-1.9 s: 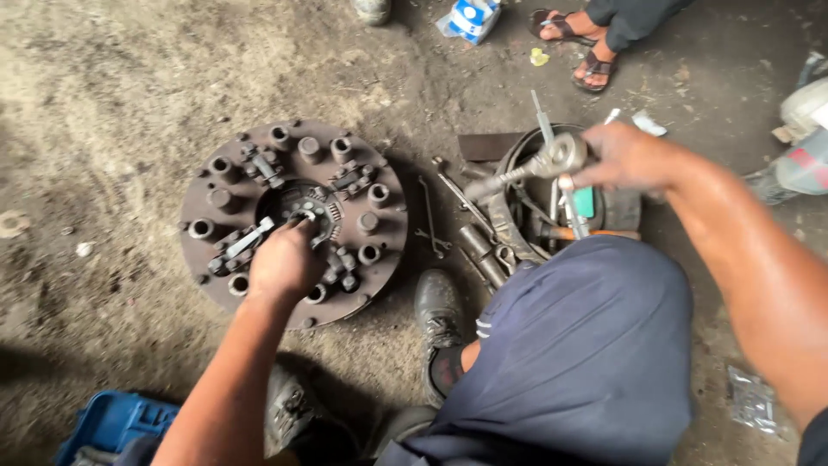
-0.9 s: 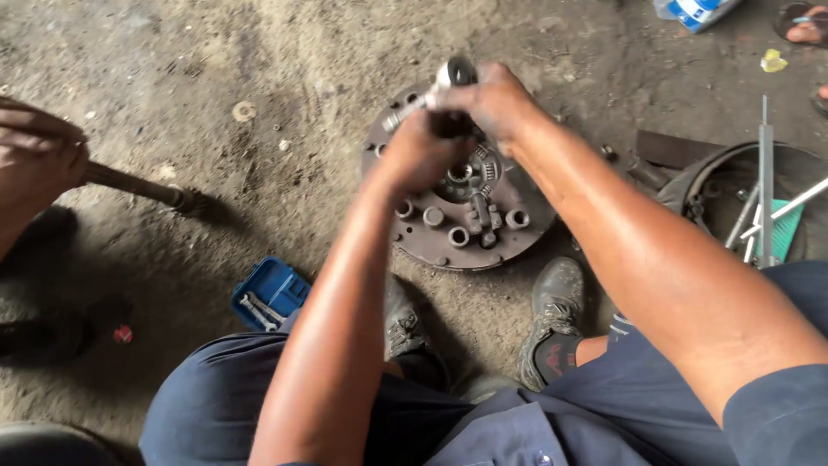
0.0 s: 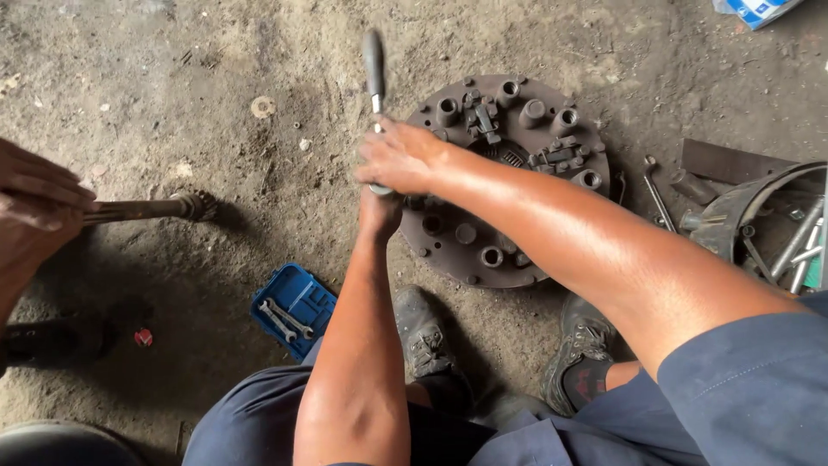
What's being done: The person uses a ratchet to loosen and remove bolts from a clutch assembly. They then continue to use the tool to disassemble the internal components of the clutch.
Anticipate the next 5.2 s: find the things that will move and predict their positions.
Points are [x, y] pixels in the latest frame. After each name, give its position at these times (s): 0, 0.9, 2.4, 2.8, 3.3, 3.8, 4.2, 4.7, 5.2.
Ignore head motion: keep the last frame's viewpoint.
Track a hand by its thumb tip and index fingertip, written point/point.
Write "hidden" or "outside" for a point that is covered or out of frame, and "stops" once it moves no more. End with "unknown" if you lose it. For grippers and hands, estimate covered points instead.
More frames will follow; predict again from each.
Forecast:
steel ratchet wrench with black grip and socket extension: [376, 106] [405, 210] [418, 167] [409, 214] [430, 209] [425, 154] [434, 206] [418, 155] [409, 243]
left hand: [404, 181]/[399, 162] [369, 176]/[383, 172] [389, 179]/[386, 172] [389, 172]/[386, 172] [393, 181]/[395, 179] [394, 181]/[393, 175] [398, 183]/[399, 182] [393, 181]/[388, 173] [384, 179]/[386, 179]
right hand: [380, 173]/[370, 175] [381, 210]/[387, 206] [411, 188]/[435, 174] [426, 233]/[412, 221] [451, 244]/[456, 232] [462, 152]/[454, 144] [448, 243]/[457, 233] [466, 157]/[462, 150] [417, 284]/[425, 272]

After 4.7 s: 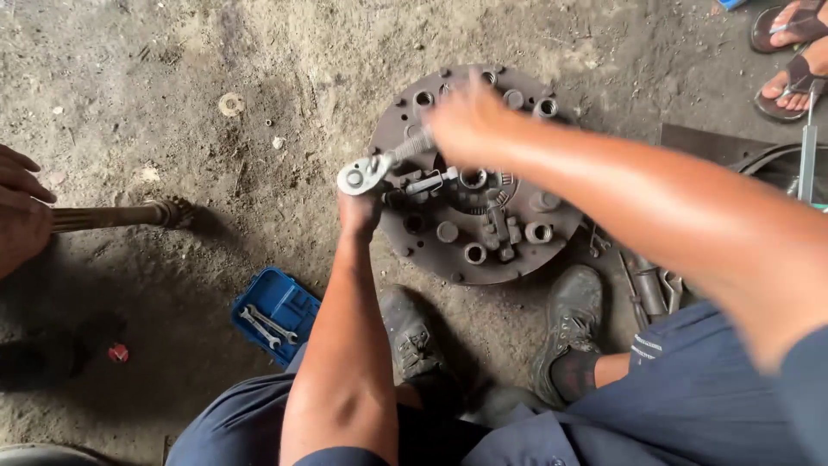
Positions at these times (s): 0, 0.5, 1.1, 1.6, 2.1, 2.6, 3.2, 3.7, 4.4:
steel ratchet wrench with black grip and socket extension: [406, 150] [400, 241] [394, 134] [370, 249] [400, 137] [369, 253] [412, 183] [370, 242] [658, 170]
left hand: [381, 178]/[376, 170] [372, 176]/[375, 175] [370, 169]/[362, 163] [369, 174]/[370, 179] [373, 167]/[369, 167] [374, 173]/[378, 177] [375, 181]/[374, 175] [375, 174]/[369, 174] [580, 157]/[576, 141]
right hand: [454, 152]/[450, 144] [409, 283]/[417, 270] [441, 103]/[423, 91] [374, 295]/[378, 289] [458, 128]/[449, 120] [377, 302]/[376, 299] [437, 201]/[446, 179] [356, 262]/[359, 270] [627, 105]/[647, 60]

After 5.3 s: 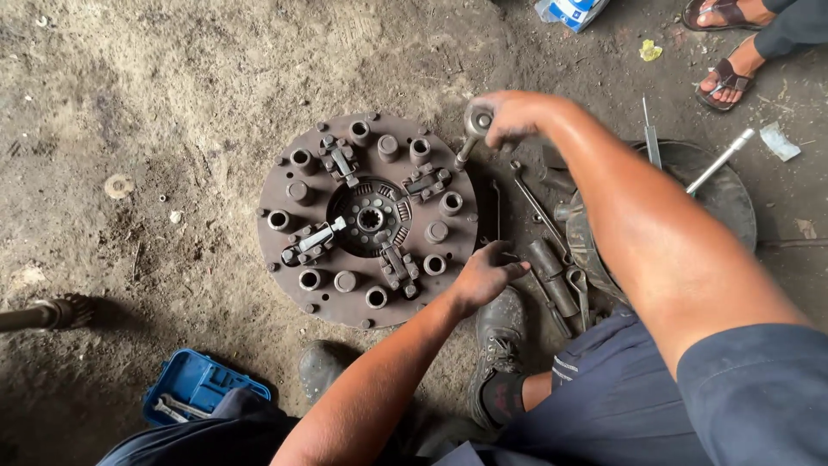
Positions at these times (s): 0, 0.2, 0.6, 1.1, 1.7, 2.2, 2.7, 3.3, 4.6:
steel ratchet wrench with black grip and socket extension: [498, 119] [519, 101] [491, 138] [505, 184] [451, 155] [520, 177] [438, 128] [527, 185] [471, 150]
left hand: [527, 265]/[509, 243] [522, 267]/[510, 256] [520, 253]/[507, 241] [531, 216]/[515, 213] [424, 193]/[406, 186] [550, 235]/[526, 222] [403, 124]/[393, 119] [563, 236]/[534, 225] [425, 165]/[417, 169]
right hand: [489, 146]/[466, 118] [499, 136]/[471, 122] [477, 170]/[473, 125] [471, 141]/[487, 107] [474, 112]/[498, 107] [489, 135]/[483, 126] [496, 112]/[499, 132] [488, 139]/[481, 130] [504, 111]/[502, 117]

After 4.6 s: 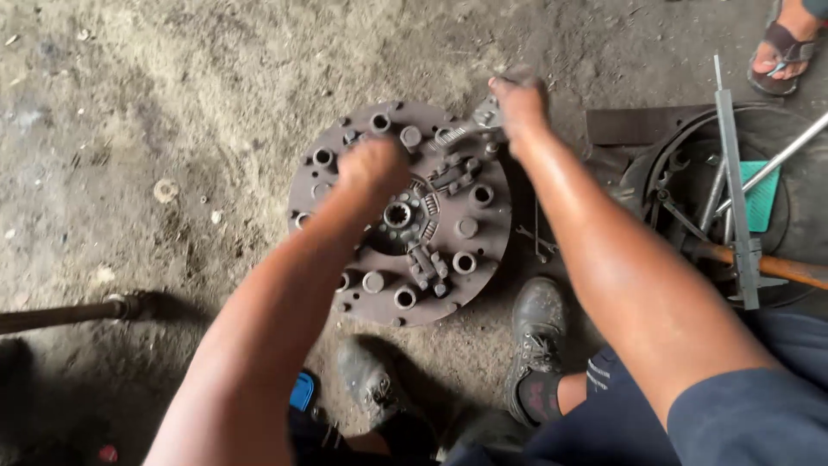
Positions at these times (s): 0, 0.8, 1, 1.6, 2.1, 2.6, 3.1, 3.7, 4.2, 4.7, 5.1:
steel ratchet wrench with black grip and socket extension: [453, 135] [480, 165] [449, 131] [520, 183] [434, 128] [499, 181] [446, 136] [519, 184] [438, 133] [499, 178] [475, 162]
left hand: [401, 160]/[396, 163] [475, 221]/[463, 205] [401, 150]/[395, 151] [563, 228]/[534, 218] [387, 150]/[385, 150] [529, 235]/[504, 217] [399, 158]/[394, 162] [554, 239]/[519, 220] [390, 150]/[388, 155] [535, 227]/[507, 212] [449, 210]/[452, 199]
right hand: [489, 85]/[488, 90] [475, 91]/[470, 97] [496, 86]/[489, 93] [460, 102]/[458, 105] [476, 84]/[473, 95] [457, 96]/[460, 100] [489, 88]/[483, 97] [472, 100]/[471, 101] [502, 92]/[492, 103] [468, 93]/[464, 95] [484, 86]/[482, 94]

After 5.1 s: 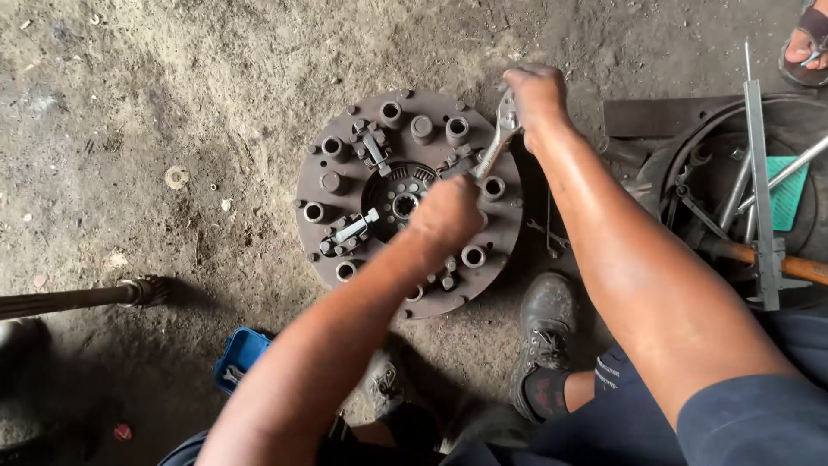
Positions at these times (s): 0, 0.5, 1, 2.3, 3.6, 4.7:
steel ratchet wrench with black grip and socket extension: [492, 155] [457, 123] [531, 178] [329, 213] [252, 198] [307, 304]
left hand: [464, 204]/[468, 194] [404, 127]/[398, 126] [542, 239]/[529, 233] [312, 195]/[327, 192] [201, 238]/[232, 251] [245, 227]/[252, 231]
right hand: [502, 77]/[500, 86] [519, 80]/[508, 89] [509, 97]/[502, 103] [294, 204]/[300, 159] [270, 163]/[262, 167] [326, 346]/[336, 328]

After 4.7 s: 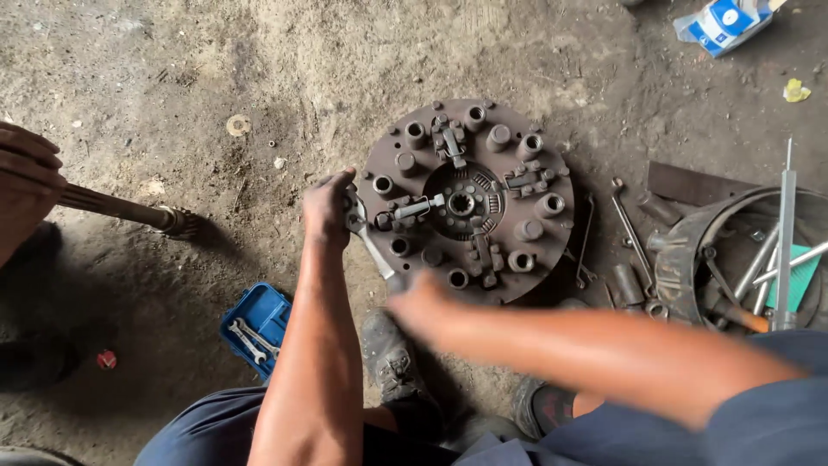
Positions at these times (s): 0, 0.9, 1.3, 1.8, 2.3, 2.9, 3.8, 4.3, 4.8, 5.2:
steel ratchet wrench with black grip and socket extension: [380, 259] [409, 200] [406, 227] [399, 227] [419, 182] [378, 250] [365, 275] [400, 156] [402, 238] [382, 254]
left hand: [348, 169]/[351, 175] [346, 168]/[353, 177] [348, 166]/[351, 174] [357, 155]/[361, 172] [345, 159]/[354, 168] [366, 158]/[368, 175] [365, 169]/[365, 181] [334, 162]/[348, 178] [351, 164]/[354, 172] [341, 164]/[346, 178]
right hand: [388, 303]/[396, 291] [454, 220]/[455, 199] [433, 265]/[437, 253] [430, 279]/[442, 272] [471, 193]/[467, 179] [392, 307]/[397, 313] [374, 323]/[378, 331] [450, 149]/[454, 140] [416, 289]/[424, 283] [404, 311]/[421, 305]

